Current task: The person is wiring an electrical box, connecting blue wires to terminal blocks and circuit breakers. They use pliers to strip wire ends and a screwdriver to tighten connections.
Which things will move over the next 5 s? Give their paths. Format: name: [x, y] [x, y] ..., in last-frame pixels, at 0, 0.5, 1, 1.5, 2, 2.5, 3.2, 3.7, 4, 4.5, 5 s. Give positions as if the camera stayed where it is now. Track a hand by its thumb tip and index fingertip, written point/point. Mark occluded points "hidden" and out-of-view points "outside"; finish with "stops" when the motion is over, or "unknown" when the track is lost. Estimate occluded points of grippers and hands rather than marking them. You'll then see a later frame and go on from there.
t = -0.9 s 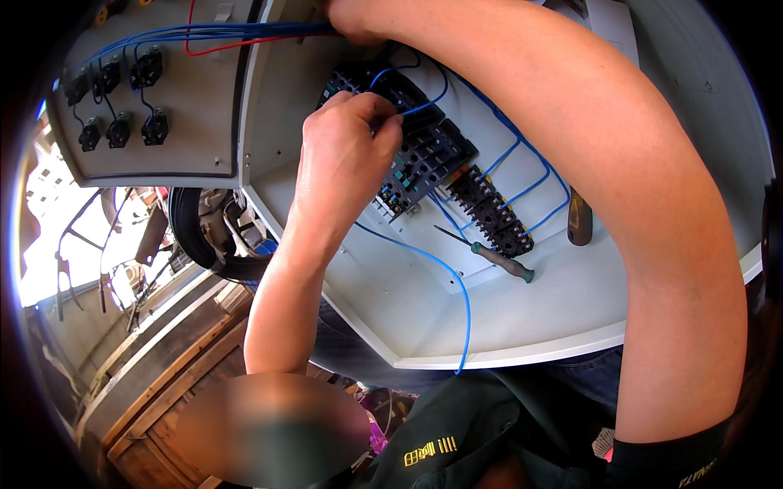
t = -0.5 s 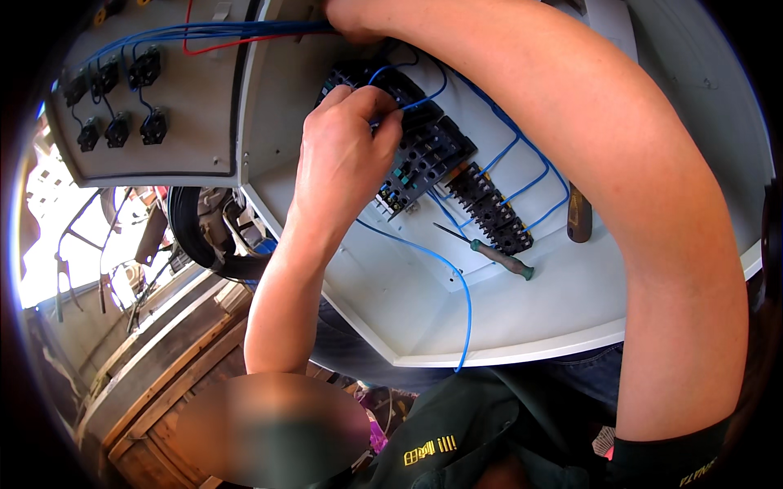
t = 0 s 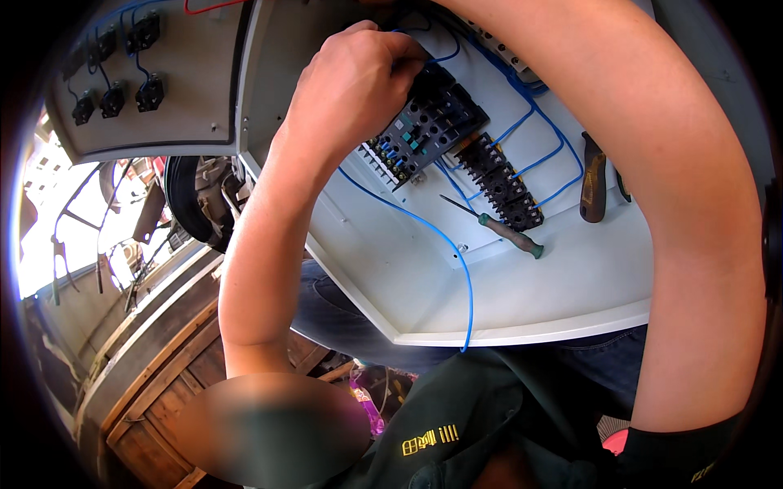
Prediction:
blue wire: [428, 62] [423, 58] [413, 55] [411, 75] [372, 84] [389, 77] [398, 85] [385, 107] [368, 98] [317, 68] [296, 68]
wire stripping pliers: [621, 186] [621, 186] [621, 186] [621, 186] [621, 186] [621, 186] [621, 186] [621, 186] [634, 108] [640, 89] [425, 130]
left hand: [406, 64]/[414, 53] [417, 70]/[404, 65] [420, 65]/[434, 41] [428, 74]/[449, 52] [377, 102]/[379, 80] [377, 92]/[378, 79] [390, 95]/[382, 93] [379, 113]/[380, 112] [359, 118]/[368, 116] [317, 89]/[338, 86] [291, 90]/[319, 82]

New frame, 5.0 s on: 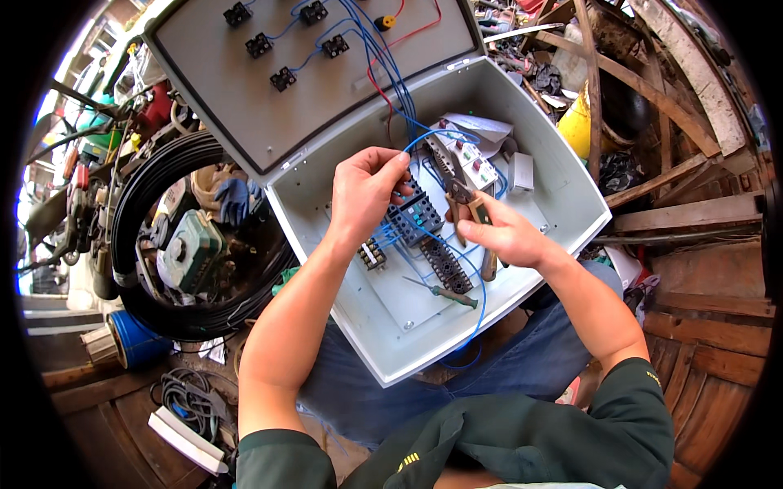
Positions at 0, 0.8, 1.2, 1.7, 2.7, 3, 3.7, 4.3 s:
blue wire: [410, 147] [438, 179] [440, 202] [459, 154] [449, 187] [451, 188] [455, 189] [408, 169]
wire stripping pliers: [461, 196] [449, 201] [447, 225] [536, 172] [490, 196] [491, 197] [495, 201] [621, 163]
left hand: [407, 154]/[407, 161] [427, 191]/[428, 191] [434, 228]/[458, 185] [418, 158]/[440, 138] [448, 196]/[459, 191] [453, 199]/[463, 194] [465, 195]/[464, 189] [484, 175]/[471, 182]
right hand: [461, 226]/[453, 214] [448, 228]/[453, 208] [450, 256]/[456, 240] [540, 202]/[506, 158] [505, 223]/[506, 164] [503, 221]/[504, 167] [509, 229]/[504, 184] [613, 146]/[629, 116]

